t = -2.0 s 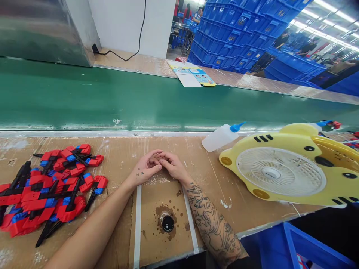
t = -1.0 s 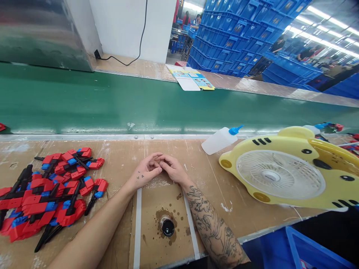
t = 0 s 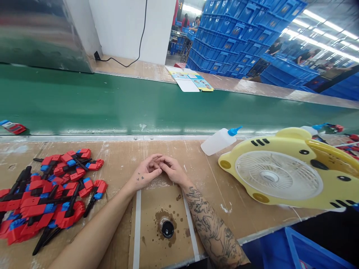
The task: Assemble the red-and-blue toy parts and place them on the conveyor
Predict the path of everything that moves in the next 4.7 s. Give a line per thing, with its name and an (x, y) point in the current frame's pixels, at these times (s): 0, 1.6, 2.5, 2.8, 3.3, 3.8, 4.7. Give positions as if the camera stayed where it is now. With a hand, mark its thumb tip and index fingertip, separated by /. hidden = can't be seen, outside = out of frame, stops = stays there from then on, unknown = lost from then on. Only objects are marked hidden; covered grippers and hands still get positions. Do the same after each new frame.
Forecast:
red-and-blue toy arm with black rod: (98, 194) (98, 194) (98, 194) (98, 194) (98, 194) (114, 187) (137, 176)
red, blue and white toy body: (14, 128) (14, 128) (14, 128) (14, 128) (14, 128) (14, 128) (36, 141)
right hand: (160, 164)/(154, 163) (156, 162)/(152, 160) (157, 162)/(152, 160) (158, 164)/(153, 163) (157, 165)/(154, 163) (158, 164)/(153, 163) (88, 128)/(91, 122)

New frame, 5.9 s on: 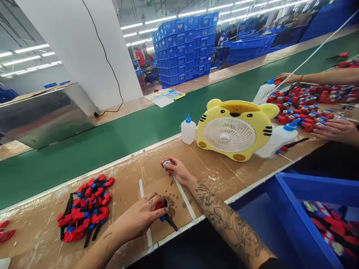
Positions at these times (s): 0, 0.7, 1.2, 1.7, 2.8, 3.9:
red-and-blue toy arm with black rod: (164, 214) (148, 190) (146, 177) (153, 164) (136, 143) (136, 143)
red, blue and white toy body: (167, 164) (162, 168) (155, 176) (158, 170) (135, 146) (135, 146)
left hand: (153, 213)/(172, 212) (149, 195)/(151, 185) (147, 182)/(146, 173) (163, 170)/(157, 162) (143, 157)/(141, 153) (154, 179)/(159, 174)
right hand: (165, 165)/(165, 160) (163, 178)/(163, 164) (157, 187)/(156, 173) (161, 174)/(157, 166) (156, 176)/(158, 174) (156, 179)/(159, 180)

